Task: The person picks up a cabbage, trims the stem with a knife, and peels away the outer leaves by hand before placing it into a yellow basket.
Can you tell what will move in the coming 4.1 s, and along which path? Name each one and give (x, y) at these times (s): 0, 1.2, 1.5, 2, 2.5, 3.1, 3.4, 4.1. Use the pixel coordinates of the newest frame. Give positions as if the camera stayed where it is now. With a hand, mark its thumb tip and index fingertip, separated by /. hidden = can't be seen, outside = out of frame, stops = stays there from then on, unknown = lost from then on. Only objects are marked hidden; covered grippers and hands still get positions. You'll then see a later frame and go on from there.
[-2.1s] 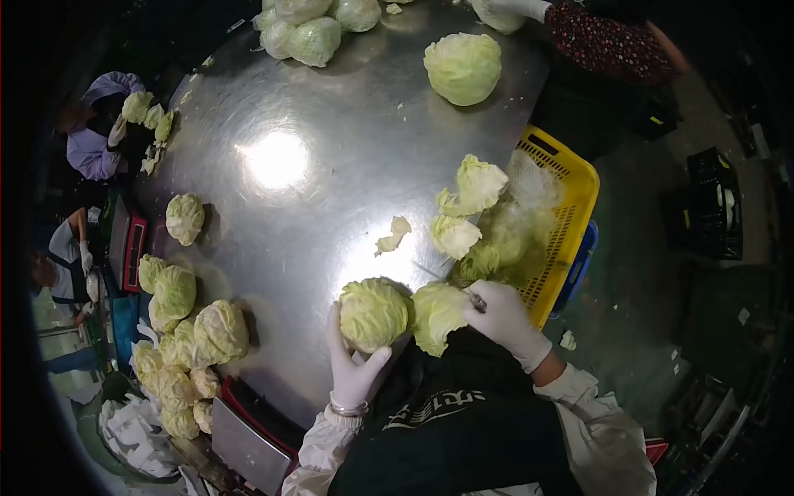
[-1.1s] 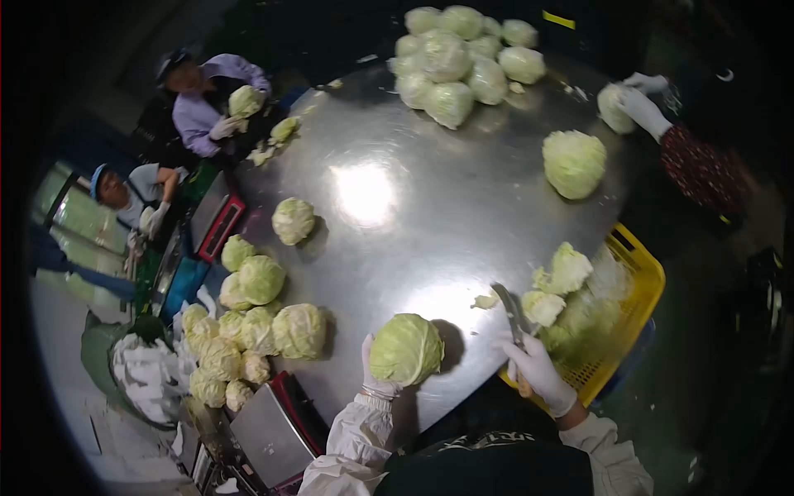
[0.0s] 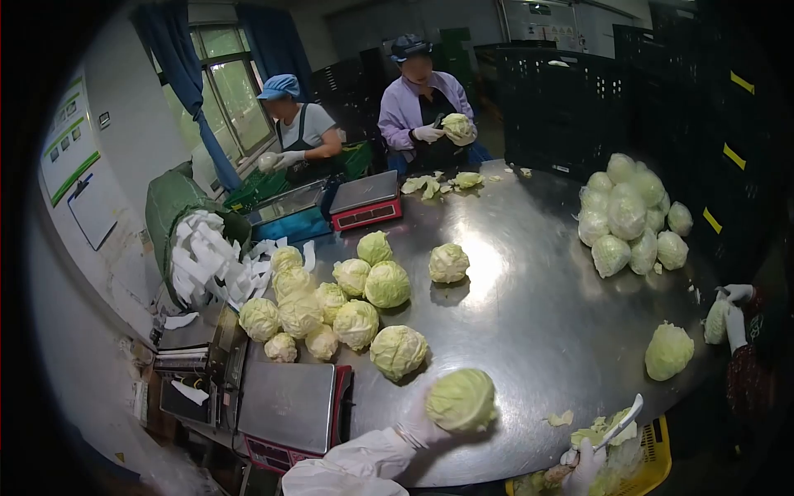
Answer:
curved knife with wooden handle: (613, 433) (610, 480) outside outside outside (556, 488) (556, 493) (560, 481)
small pale green cabbage: (460, 401) (484, 266) stops
large leafy green cabbage: (669, 352) (669, 352) (669, 352) (673, 350) (605, 395) (532, 463) (529, 465) (536, 464)
loose pale cabbage leaves: (604, 433) (604, 433) (644, 441) hidden hidden hidden hidden hidden
left hand: (441, 373)/(474, 379) (550, 449)/(573, 401) (617, 479)/(651, 442) (693, 360)/(686, 319) (621, 403)/(622, 372) (534, 495)/(559, 447) (530, 494)/(555, 451) (535, 495)/(564, 454)
right hand: (584, 437)/(583, 434) (591, 485)/(592, 487) outside outside outside outside/(561, 495) outside (552, 493)/(555, 493)

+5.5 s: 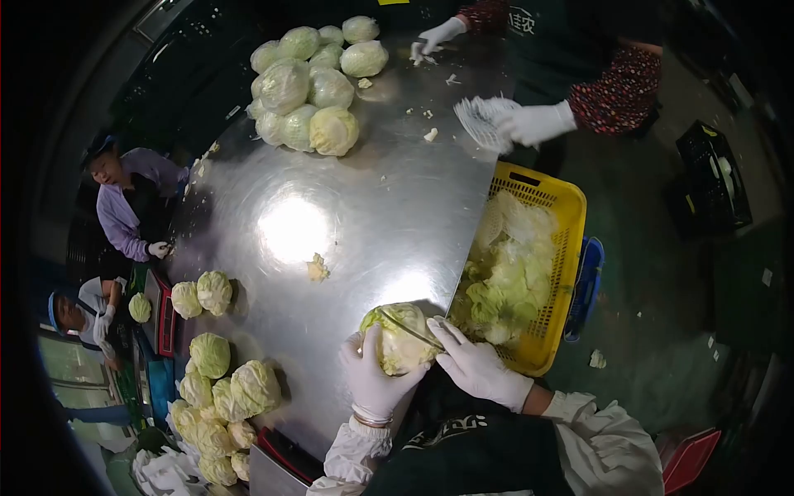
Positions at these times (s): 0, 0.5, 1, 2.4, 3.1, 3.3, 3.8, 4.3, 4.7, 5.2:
curved knife with wooden handle: (424, 339) (416, 323) (437, 275) (409, 319) (396, 334) (396, 345) (359, 396) (367, 346) (443, 292) (369, 340)
large leafy green cabbage: (399, 339) (397, 328) (399, 343) (371, 374) (374, 364) (380, 361) (377, 356) (361, 375) (330, 378) (394, 377)
crumpled outer cabbage leaf: hidden hidden (430, 289) (446, 294) (446, 294) (446, 294) hidden hidden hidden hidden
left hand: (423, 364)/(376, 327) (426, 349)/(377, 314) (419, 367)/(369, 331) (390, 404)/(354, 362) (401, 390)/(360, 348) (405, 388)/(365, 344) (405, 382)/(349, 340) (377, 402)/(331, 355) (302, 390)/(313, 363) (358, 364)/(393, 354)
right hand: (441, 357)/(437, 318) (433, 344)/(435, 310) (441, 295)/(447, 282) (396, 349)/(394, 304) (392, 358)/(390, 318) (398, 369)/(395, 338) (385, 400)/(374, 381) (371, 373)/(364, 340) (443, 297)/(439, 292) (386, 354)/(381, 334)

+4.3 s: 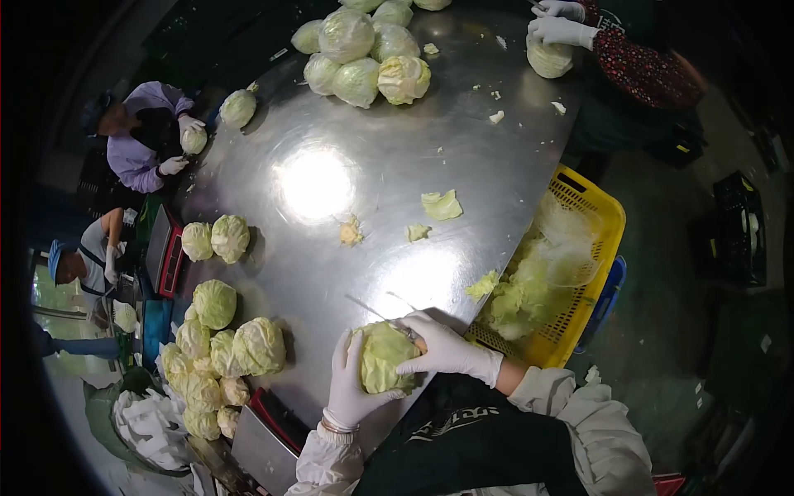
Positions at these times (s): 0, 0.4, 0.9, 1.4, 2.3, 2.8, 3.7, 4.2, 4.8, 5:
curved knife with wooden handle: (402, 329) (488, 284) (411, 326) (498, 307) (445, 338) (385, 342) (401, 299) (540, 294) (569, 319) (575, 327)
large leafy green cabbage: (387, 358) (345, 356) (424, 368) (395, 364) (190, 454) (214, 457) hidden hidden hidden hidden
pale yellowish cabbage: (550, 55) (550, 55) (550, 55) (550, 55) (550, 55) (550, 55) (550, 55) (550, 55) (468, 77) (460, 83)
flat green leaf piece: (442, 205) (442, 205) (442, 205) (442, 205) (442, 205) (442, 205) (442, 205) (477, 218) hidden hidden
left hand: (399, 389)/(360, 333) (318, 365)/(332, 334) (385, 345)/(423, 339) (378, 362)/(417, 351) (192, 461)/(197, 450) (209, 461)/(230, 473) (229, 328)/(208, 301) (484, 230)/(465, 195) (470, 122)/(428, 80) (466, 114)/(424, 83)
right hand: (401, 359)/(399, 321) (486, 289)/(483, 283) (427, 344)/(425, 321) (490, 318)/(495, 294) (443, 342)/(437, 325) (393, 349)/(391, 336) (411, 330)/(412, 299) (541, 325)/(549, 298) (569, 349)/(578, 327) (571, 356)/(583, 333)

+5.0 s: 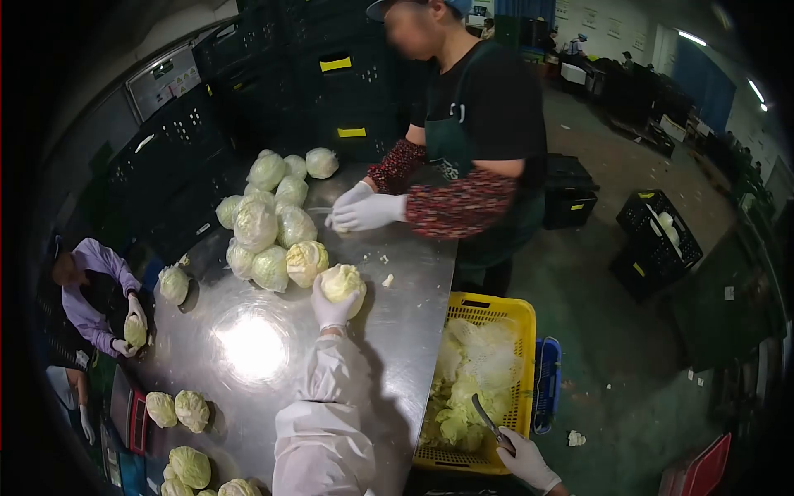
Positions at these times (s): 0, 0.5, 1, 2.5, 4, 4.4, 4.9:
curved knife with wooden handle: (494, 429) (447, 447) (439, 470) (414, 437) (426, 468) (408, 447) (423, 437)
pale yellowish cabbage: (341, 286) (385, 460) (392, 475) (390, 466) (403, 480) (399, 473) (404, 458)
left hand: (359, 294)/(322, 274) (397, 483)/(371, 441) (407, 493)/(373, 460) (398, 491)/(369, 452) outside/(361, 474) (357, 481)/(387, 475) (372, 474)/(367, 463)
right hand: (500, 449)/(504, 430) (454, 459)/(451, 444) (447, 479)/(448, 469) (420, 459)/(416, 440) (423, 487)/(415, 459) (408, 461)/(397, 450) (419, 445)/(415, 449)

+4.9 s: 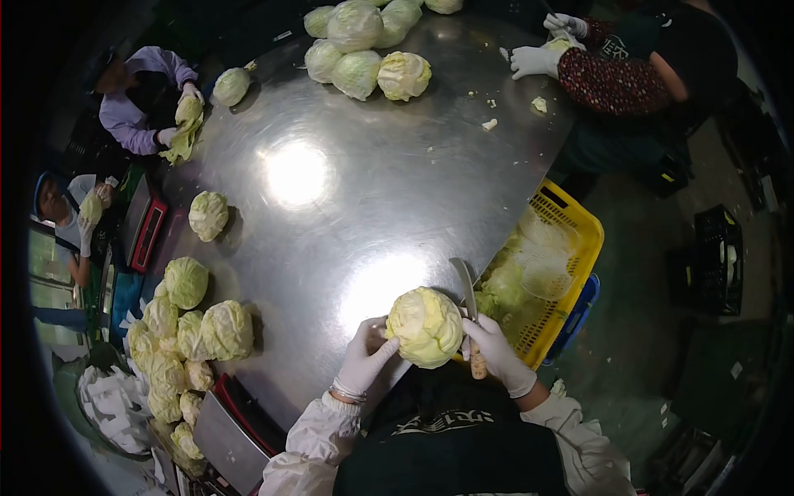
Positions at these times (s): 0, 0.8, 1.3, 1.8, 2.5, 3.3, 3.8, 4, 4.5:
curved knife with wooden handle: (471, 310) (473, 313) (484, 307) (482, 314) (483, 322) (480, 326) (425, 349) (474, 334) (426, 350)
pale yellowish cabbage: (426, 327) (420, 325) (436, 320) (435, 325) (403, 332) (400, 334) (420, 329) stops
left hand: (395, 336)/(392, 320) (376, 320)/(414, 345) (433, 364)/(401, 299) (450, 372)/(396, 292) (425, 363)/(380, 302) (422, 361)/(382, 304) (444, 356)/(408, 300) (440, 356)/(406, 299) (443, 363)/(401, 301)
right hand: (464, 319)/(455, 322) (458, 322)/(456, 330) (473, 308)/(469, 319) (474, 317)/(467, 328) (453, 340)/(455, 320) (466, 357)/(465, 357) (445, 348)/(448, 336) (461, 348)/(459, 341) (434, 354)/(434, 340)

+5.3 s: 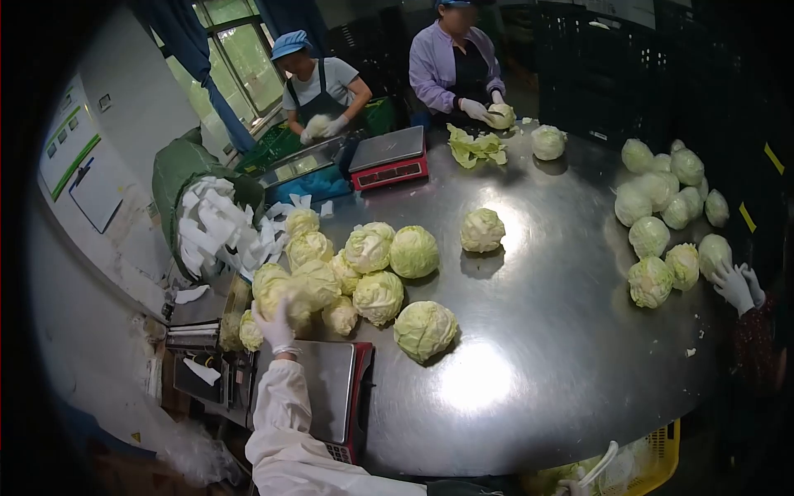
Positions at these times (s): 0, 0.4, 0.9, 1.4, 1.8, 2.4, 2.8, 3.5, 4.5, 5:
curved knife with wooden handle: (595, 471) (557, 478) (578, 479) outside outside (578, 475) (583, 480) (605, 450) (581, 448) (621, 452)
pale yellowish cabbage: (278, 295) (266, 309) hidden hidden hidden hidden hidden hidden hidden hidden
crinkled green cabbage: (650, 281) (650, 281) (650, 281) (659, 276) (639, 344) (579, 450) (582, 454) (583, 455) (568, 445) (537, 428)
tan cabbage stem slice: hidden hidden hidden hidden hidden (584, 445) hidden hidden (644, 422) (644, 422)
left hand: (282, 297)/(259, 295) (275, 304)/(246, 310) (532, 292)/(519, 241) (672, 290)/(647, 254) (643, 324)/(641, 334) (563, 476)/(600, 425) (583, 470)/(592, 429) (586, 464)/(594, 431) (574, 454)/(575, 424) (535, 428)/(528, 395)
right hand: (573, 481)/(576, 469) (553, 479)/(558, 469) (566, 492)/(566, 483) outside outside (568, 490)/(580, 477) outside/(588, 489) (598, 466)/(604, 466) (584, 461)/(596, 443) (615, 466)/(611, 465)

